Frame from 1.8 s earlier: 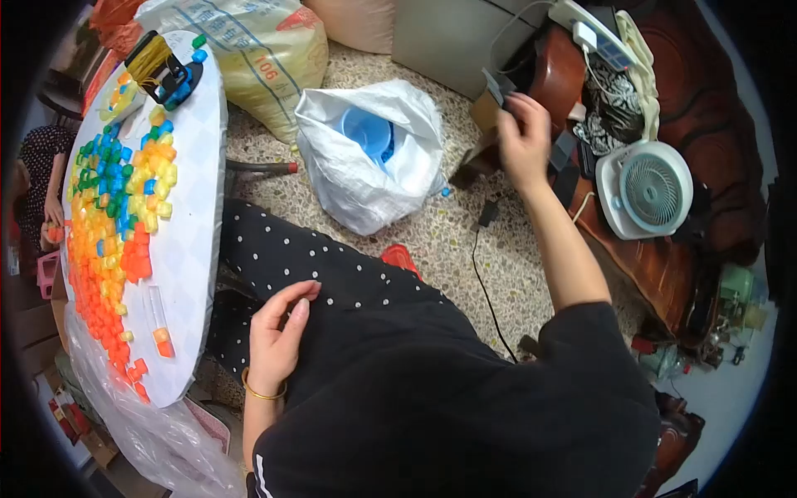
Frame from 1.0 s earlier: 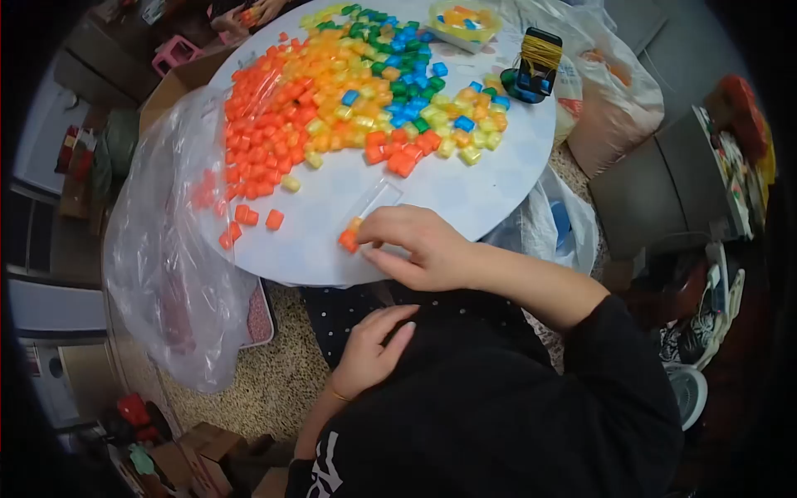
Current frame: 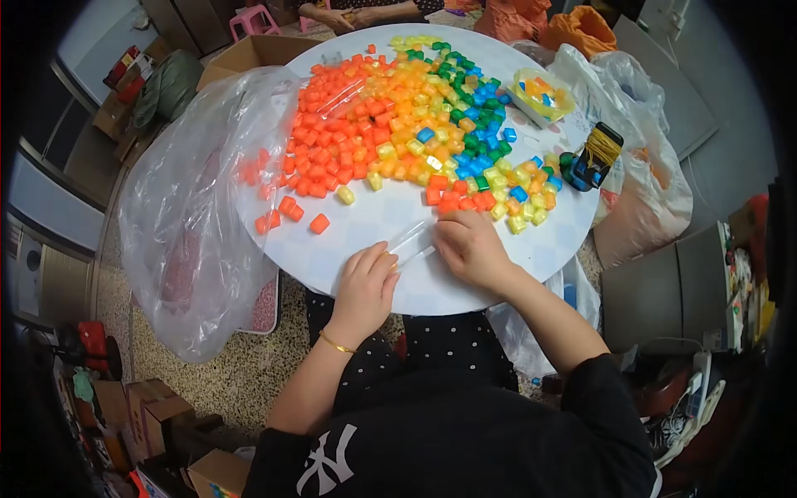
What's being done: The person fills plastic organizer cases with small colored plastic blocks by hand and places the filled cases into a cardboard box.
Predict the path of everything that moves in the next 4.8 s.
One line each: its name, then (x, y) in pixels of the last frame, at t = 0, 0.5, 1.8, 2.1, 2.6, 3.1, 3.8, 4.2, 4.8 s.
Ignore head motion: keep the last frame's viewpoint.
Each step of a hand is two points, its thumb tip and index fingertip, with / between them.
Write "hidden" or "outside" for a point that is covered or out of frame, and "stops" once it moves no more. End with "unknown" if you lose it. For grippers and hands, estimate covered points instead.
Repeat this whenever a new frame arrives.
clear plastic case: (406, 244) hidden (413, 240) (407, 232) (407, 245) (399, 242) (368, 222) (350, 215) (338, 212)
green plastic block: hidden hidden (411, 233) (411, 233) (408, 240) (431, 248) (425, 244) stops
blue plastic block: hidden hidden hidden (460, 170) (419, 228) (437, 236) stops
right hand: (448, 236)/(446, 220) (461, 170)/(462, 162) (437, 222)/(439, 222) (468, 182)/(463, 176) (430, 235)/(430, 224) (618, 331)/(619, 326) (530, 414)/(543, 433) (536, 404)/(538, 422) (543, 406)/(540, 413)

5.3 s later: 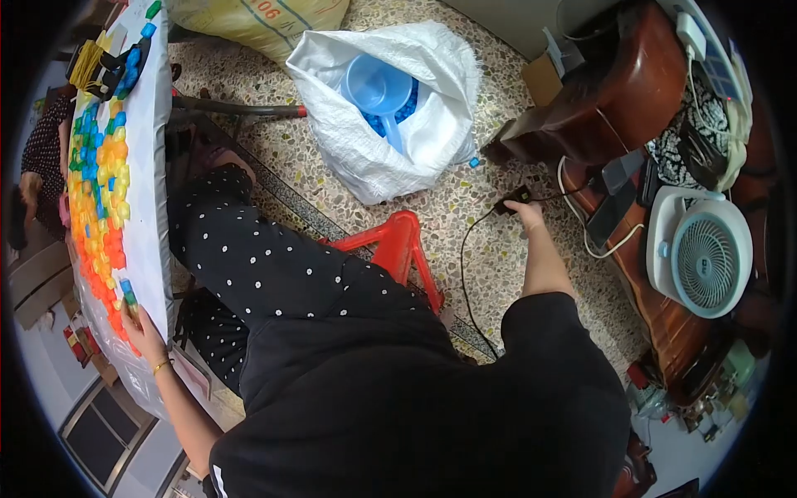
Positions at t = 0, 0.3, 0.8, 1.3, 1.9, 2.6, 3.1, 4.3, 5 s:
clear plastic case: (132, 305) (132, 299) (134, 290) stops
black box device with cable: (513, 200) (485, 213) (506, 218) (533, 208) (499, 195) (492, 195) (487, 206) (505, 220) (500, 214)
right hand: (504, 203)/(523, 199) (491, 210)/(491, 205) (540, 225)/(499, 190) (571, 201)/(497, 182) (538, 183)/(495, 181) (524, 181)/(481, 187) (515, 184)/(478, 191) (488, 228)/(525, 216) (493, 209)/(526, 215)

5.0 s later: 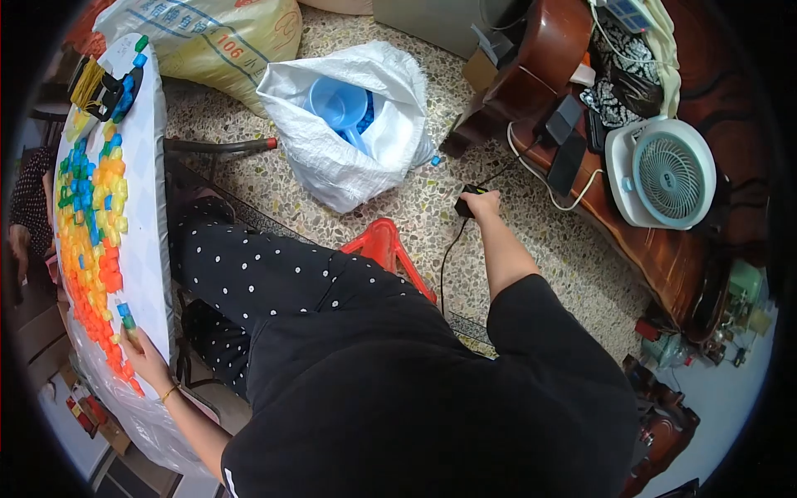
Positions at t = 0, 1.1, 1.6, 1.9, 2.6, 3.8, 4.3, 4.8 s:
clear plastic case: (130, 326) (144, 320) (150, 309) (146, 323) (138, 360) stops
clear plastic case: hidden hidden hidden hidden hidden (149, 310) (147, 321) (142, 329)
black box device with cable: (470, 200) (443, 174) hidden hidden hidden hidden hidden hidden
green plastic block: (128, 321) (128, 321) (134, 319) (131, 331) (125, 361) (131, 354) stops
blue plastic block: (123, 310) (123, 310) (121, 327) (121, 335) (120, 354) (124, 347) stops
left hand: (136, 329)/(123, 324) (150, 327)/(132, 322) (160, 331)/(139, 320) (171, 339)/(160, 331) (127, 360)/(113, 360) (118, 297)/(116, 293) (147, 342)/(142, 335) (138, 332)/(127, 328)
right hand: (462, 196)/(494, 196) (444, 198)/(456, 188) (146, 315)/(128, 310) (148, 383)/(137, 384) (116, 300)/(98, 301) (110, 272)/(105, 272) (144, 318)/(139, 315) (116, 284)/(107, 280)

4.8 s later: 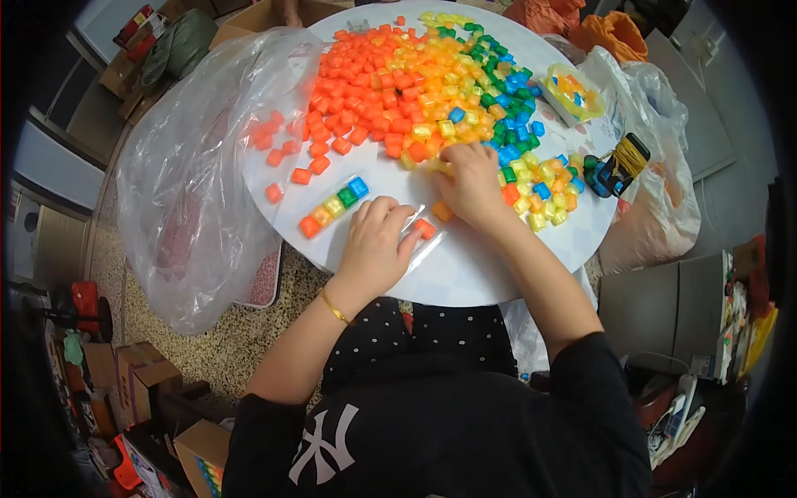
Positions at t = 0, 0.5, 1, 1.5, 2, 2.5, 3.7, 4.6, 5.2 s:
clear plastic case: (417, 239) (435, 244) (433, 232) (429, 235) (445, 240) (440, 236) (329, 207) stops
red-orange plastic block: (423, 229) (433, 236) (429, 242) (415, 244) hidden hidden hidden (304, 224) (304, 224)
light orange plastic block: (442, 210) (441, 212) (433, 227) (431, 233) (317, 215) stops
yellow plastic block: hidden hidden (441, 213) (446, 223) (448, 240) (448, 240) (324, 208) (331, 206) (331, 206)
green plastic block: hidden hidden hidden hidden (489, 177) hidden (344, 196) stops
blue plastic block: hidden hidden hidden hidden hidden (495, 169) (358, 187) stops
left hand: (416, 235)/(414, 214) (433, 249)/(425, 231) (429, 251)/(423, 237) (423, 251)/(422, 236) (434, 261)/(432, 228) (433, 262)/(442, 237) (337, 216)/(322, 170) (216, 190)/(203, 175) (410, 279)/(407, 234)
right hand: (439, 176)/(444, 162) (455, 210)/(455, 199) (447, 224)/(444, 213) (450, 236)/(448, 222) (496, 185)/(493, 178) (493, 182)/(493, 159) (470, 191)/(471, 157) (482, 221)/(480, 211) (473, 157)/(473, 155)

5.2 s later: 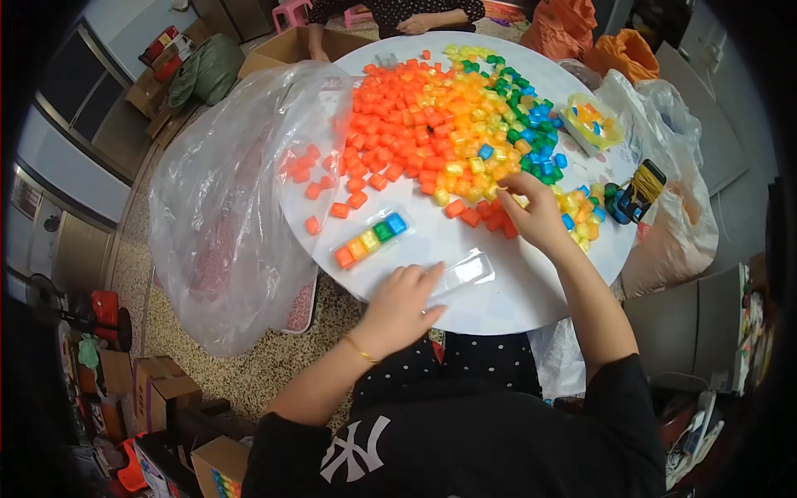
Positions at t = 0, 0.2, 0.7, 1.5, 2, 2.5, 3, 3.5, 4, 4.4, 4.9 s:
clear plastic case: (453, 275) (468, 280) (468, 280) (468, 280) (471, 277) (471, 270) (471, 272) (468, 268) (464, 273) (469, 277) (475, 286)
light orange plastic block: hidden hidden hidden (437, 264) hidden hidden hidden hidden hidden hidden (447, 299)
red-orange plastic block: hidden hidden hidden hidden (453, 275) hidden hidden hidden hidden hidden (462, 292)
green plastic block: hidden hidden hidden hidden hidden (548, 179) (521, 212) (478, 260) (469, 270) (476, 273) (489, 279)
blue plastic block: hidden hidden hidden hidden hidden hidden hidden (493, 258) (486, 265) (482, 270) (501, 273)
left hand: (443, 310)/(441, 267) (435, 230)/(431, 193) (417, 160)/(411, 151) (445, 274)/(437, 253) (461, 299)/(463, 267) (461, 292)/(473, 264) (460, 291)/(464, 269) (463, 291)/(477, 258) (472, 300)/(475, 262) (475, 303)/(474, 258) (449, 297)/(443, 255)
right hand: (502, 193)/(502, 191) (493, 174)/(491, 167) (464, 166)/(461, 159) (477, 232)/(482, 223) (461, 187)/(465, 169) (549, 186)/(545, 178) (533, 190)/(540, 176) (488, 277)/(494, 252) (525, 259)/(505, 224) (751, 336)/(637, 411) (728, 316)/(622, 414)

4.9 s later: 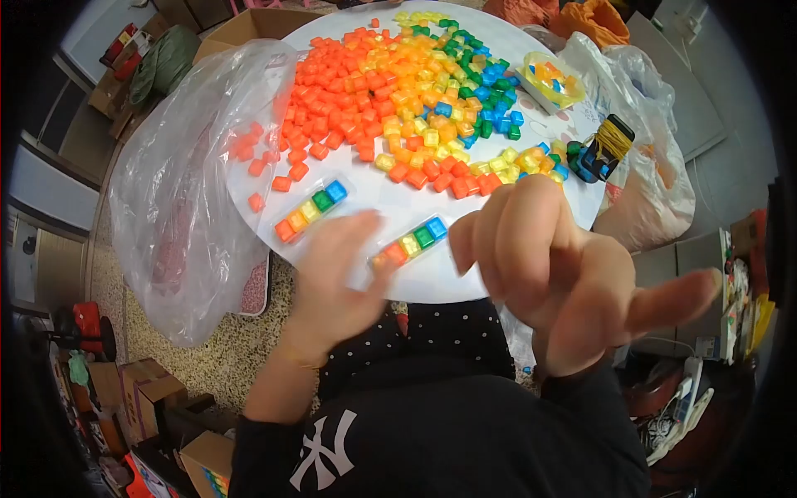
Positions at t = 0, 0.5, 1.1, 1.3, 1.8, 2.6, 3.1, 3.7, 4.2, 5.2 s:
clear plastic case: (410, 245) (410, 245) (410, 245) (410, 245) (410, 245) (327, 212) (308, 205) stops
red-orange plastic block: (396, 254) (396, 254) (396, 254) (396, 254) (396, 254) (314, 227) (303, 220) (292, 213) stops
yellow plastic block: (410, 245) (410, 245) (410, 245) (410, 245) (410, 245) (326, 214) (306, 206) stops
green plastic block: (423, 237) (423, 237) (423, 237) (423, 237) (423, 237) (337, 201) (316, 196) stops
blue plastic block: (436, 228) (436, 228) (436, 228) (436, 228) (436, 228) (351, 189) (329, 185) stops
left hand: (386, 262)/(374, 217) (250, 406)/(312, 367) outside outside (317, 414)/(302, 382) (333, 229)/(312, 191) (322, 231)/(297, 176) (300, 208)/(266, 152) (204, 249)/(185, 244) (149, 229)/(154, 233)
right hand: (724, 272)/(572, 411) (650, 318)/(469, 396) (664, 438)/(690, 418) (667, 405)/(654, 438) (667, 335)/(595, 475) (476, 425)/(454, 417) (378, 160)/(361, 142) (419, 219)/(408, 192) (445, 214)/(445, 202) (484, 199)/(481, 198)

